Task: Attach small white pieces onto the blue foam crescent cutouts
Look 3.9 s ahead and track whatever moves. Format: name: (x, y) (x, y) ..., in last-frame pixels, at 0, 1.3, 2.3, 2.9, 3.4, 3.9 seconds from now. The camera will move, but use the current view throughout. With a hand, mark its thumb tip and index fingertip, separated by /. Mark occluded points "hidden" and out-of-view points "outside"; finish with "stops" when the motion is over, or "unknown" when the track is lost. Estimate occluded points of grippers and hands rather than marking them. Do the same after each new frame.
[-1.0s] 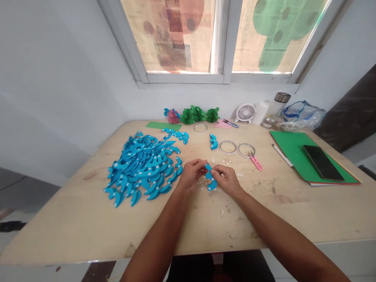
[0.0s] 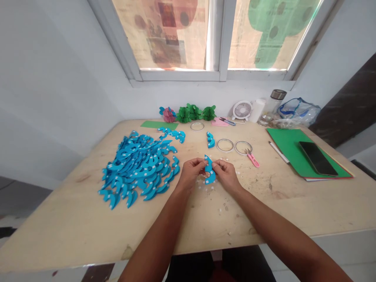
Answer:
blue foam crescent cutout: (210, 170) (209, 160) (211, 163) stops

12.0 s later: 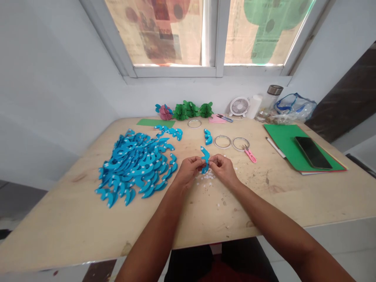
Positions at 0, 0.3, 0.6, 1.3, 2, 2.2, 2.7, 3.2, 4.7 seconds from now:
blue foam crescent cutout: (206, 160) (206, 160) (205, 159) (206, 159) (206, 159) (207, 159) (210, 161) (214, 161) (208, 159)
left hand: (207, 161)/(204, 165) (207, 161)/(204, 165) (205, 161)/(203, 164) (206, 160)/(204, 164) (205, 161)/(204, 162) (208, 161)/(205, 164) (210, 164)/(209, 168) (211, 165)/(211, 168) (208, 160)/(208, 164)

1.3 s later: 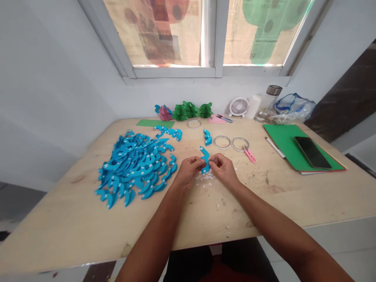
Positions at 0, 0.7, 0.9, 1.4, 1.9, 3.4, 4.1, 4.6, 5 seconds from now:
blue foam crescent cutout: (206, 160) (205, 160) (206, 160) (210, 162) (214, 161) (208, 160) (210, 162) stops
left hand: (206, 161)/(204, 164) (205, 161)/(203, 163) (208, 162)/(205, 165) (209, 165)/(208, 168) (211, 166)/(211, 169) (208, 161)/(207, 165) (211, 164)/(210, 168) (209, 161)/(209, 164) (208, 161)/(208, 165)

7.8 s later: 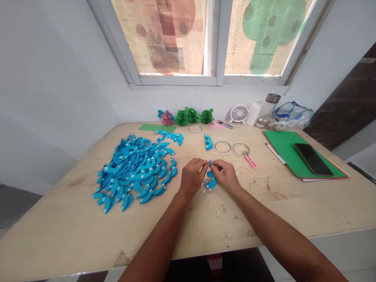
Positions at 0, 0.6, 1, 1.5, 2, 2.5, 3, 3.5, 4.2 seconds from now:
blue foam crescent cutout: (210, 175) (210, 176) (210, 176) (211, 175) (216, 168) (218, 165) (212, 156) (217, 153) (215, 154)
left hand: (208, 166)/(211, 166) (207, 166)/(210, 167) (206, 165)/(208, 167) (200, 163)/(202, 161) (202, 163)/(202, 170) (208, 167)/(209, 171) (207, 163)/(208, 166) stops
right hand: (212, 167)/(208, 167) (211, 169)/(207, 169) (210, 168)/(207, 170) (210, 165)/(210, 168) (217, 159)/(216, 160) (221, 155)/(219, 157) (216, 159)/(214, 163) (214, 162)/(215, 168) (213, 163)/(214, 169)

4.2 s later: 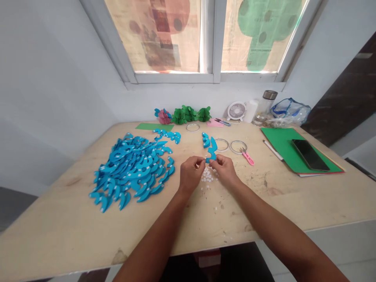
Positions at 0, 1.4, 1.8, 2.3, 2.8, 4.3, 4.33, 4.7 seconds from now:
blue foam crescent cutout: (171, 166) hidden (172, 166) (178, 159) (203, 165) (201, 156) (202, 157) (203, 161)
left hand: (204, 162)/(205, 163) (179, 159)/(182, 159) (172, 172)/(172, 173) (171, 166)/(173, 167) (197, 172)/(201, 169) (200, 159)/(198, 158) (201, 159)/(199, 159) (200, 160)/(199, 162)

